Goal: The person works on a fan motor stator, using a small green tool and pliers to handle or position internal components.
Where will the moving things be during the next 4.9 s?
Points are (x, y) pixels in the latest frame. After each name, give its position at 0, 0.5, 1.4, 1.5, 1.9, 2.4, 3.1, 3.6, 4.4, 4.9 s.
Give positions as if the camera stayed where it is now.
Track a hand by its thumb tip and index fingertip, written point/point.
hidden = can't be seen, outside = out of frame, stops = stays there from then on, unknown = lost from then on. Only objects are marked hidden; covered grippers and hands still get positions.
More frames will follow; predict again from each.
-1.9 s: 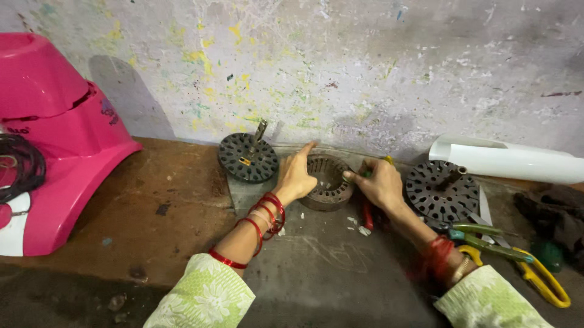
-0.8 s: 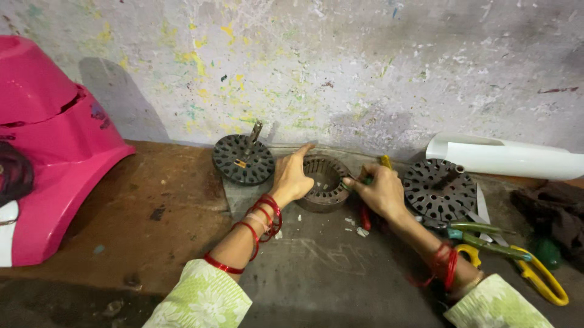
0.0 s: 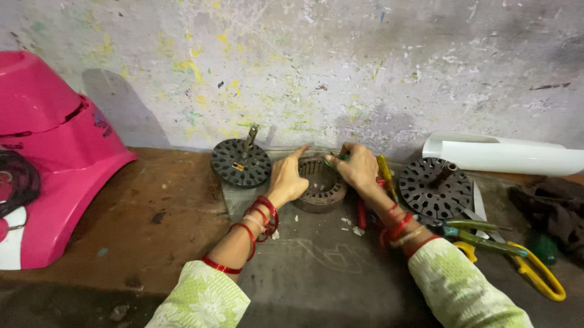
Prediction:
small flat green tool: (339, 159) (341, 161) (355, 185) (350, 178) (349, 177) (343, 164) (355, 188) (351, 176) (352, 160) (347, 164)
left hand: (298, 179)/(306, 145) (300, 179)/(307, 146) (300, 180)/(307, 146) (299, 180)/(307, 146) (301, 180)/(308, 147) (301, 179)/(309, 146) (300, 178)/(306, 148) (302, 178)/(309, 148) (313, 175)/(305, 148) (314, 176)/(309, 148)
right hand: (325, 158)/(341, 160) (329, 161)/(345, 162) (340, 183)/(359, 189) (336, 179)/(352, 183) (337, 178)/(352, 178) (330, 165)/(346, 170) (340, 187)/(358, 189) (338, 178)/(352, 179) (343, 158)/(353, 164) (334, 166)/(350, 167)

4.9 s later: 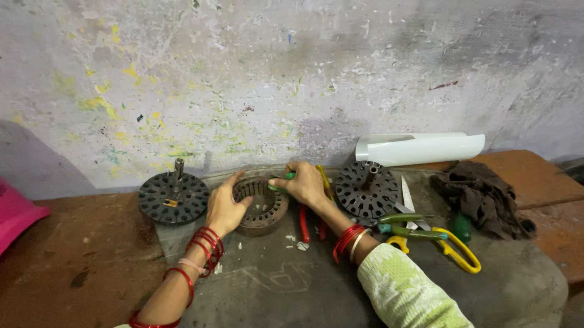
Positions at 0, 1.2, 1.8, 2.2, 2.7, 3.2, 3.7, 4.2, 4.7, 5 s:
small flat green tool: (284, 179) (284, 179) (287, 174) (284, 179) (273, 170) (280, 181) (288, 188) stops
left hand: (251, 197)/(242, 170) (243, 201)/(224, 203) (249, 198)/(237, 185) stops
right hand: (271, 184)/(287, 181) (274, 179)/(284, 177) (280, 175)/(287, 175) (277, 183)/(290, 180) (263, 176)/(276, 174) (270, 184)/(284, 183) (278, 192)/(292, 190) (286, 187)/(298, 190) stops

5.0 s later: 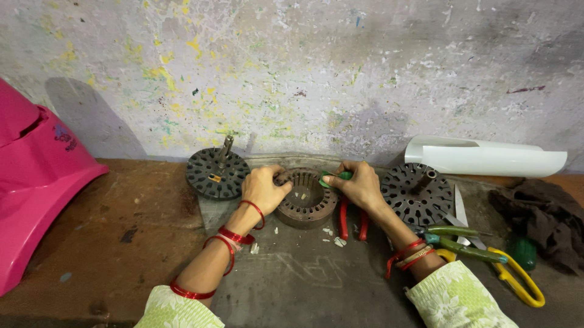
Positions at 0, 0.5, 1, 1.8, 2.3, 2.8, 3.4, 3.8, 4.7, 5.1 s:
small flat green tool: (335, 179) (335, 178) (341, 170) (325, 164) (328, 166) (329, 179) (331, 181) (334, 186) (339, 187) (333, 183)
right hand: (325, 180)/(339, 182) (325, 180)/(338, 182) (336, 167)/(340, 163) (314, 170)/(326, 169) (318, 173)/(331, 169) (325, 183)/(339, 182) (326, 183)/(340, 181) (327, 187)/(342, 183) (333, 188)/(347, 185) (326, 185)/(339, 185)

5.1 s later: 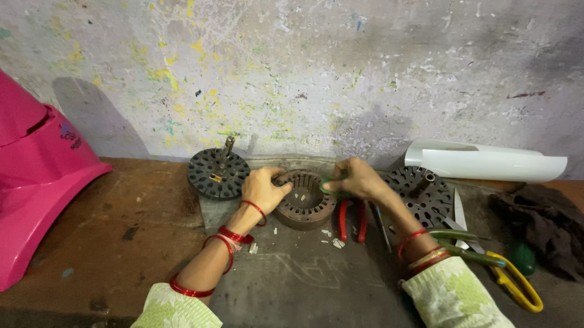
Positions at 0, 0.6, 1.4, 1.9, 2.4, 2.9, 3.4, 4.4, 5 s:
small flat green tool: (332, 186) (330, 176) (333, 174) (334, 175) (337, 192) (338, 195) stops
left hand: (290, 185)/(282, 170) (291, 184)/(283, 170) (297, 198)/(269, 199) (292, 200)/(267, 198) (294, 195)/(270, 192) (290, 188)/(271, 183) (292, 186)/(282, 173) stops
right hand: (325, 187)/(339, 188) (321, 179)/(335, 181) (329, 169)/(339, 178) (330, 169)/(340, 179) (331, 195)/(339, 192) stops

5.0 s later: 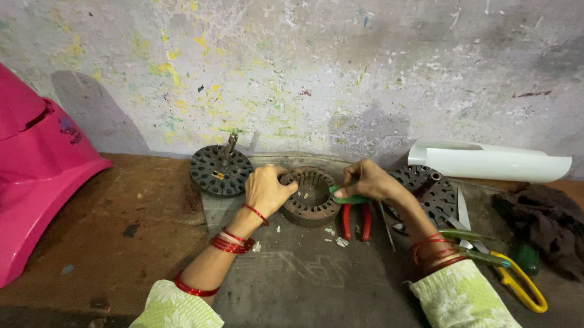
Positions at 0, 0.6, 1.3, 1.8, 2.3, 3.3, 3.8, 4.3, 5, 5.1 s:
small flat green tool: (345, 196) (340, 186) (336, 176) (337, 175) (337, 179) (331, 179) (331, 175) (333, 178) (339, 195) (342, 201)
right hand: (337, 194)/(351, 192) (334, 184)/(348, 186) (332, 175)/(346, 175) (335, 173)/(350, 172) (338, 174)/(352, 174) (330, 178)/(343, 177) (326, 174)/(342, 174) (330, 175)/(345, 175) (332, 194)/(346, 195) (333, 202)/(345, 196)

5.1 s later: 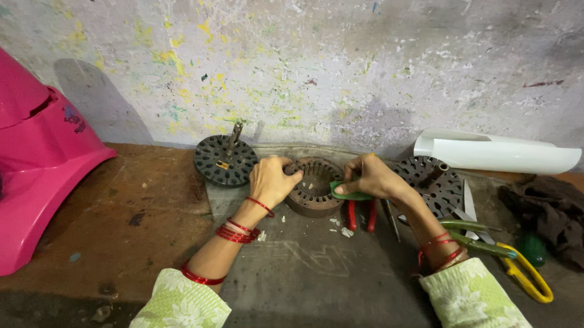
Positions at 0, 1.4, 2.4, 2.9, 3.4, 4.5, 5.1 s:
small flat green tool: (347, 191) (349, 168) (338, 177) (332, 171) (331, 169) (333, 166) (341, 180)
left hand: (301, 172)/(290, 160) (308, 186)/(280, 189) (306, 182)/(298, 166) stops
right hand: (338, 192)/(350, 186) (344, 160)/(355, 164) (331, 175)/(344, 173) (325, 167)/(340, 168) (323, 167)/(339, 166) (330, 167)/(344, 164) (336, 177)/(347, 177)

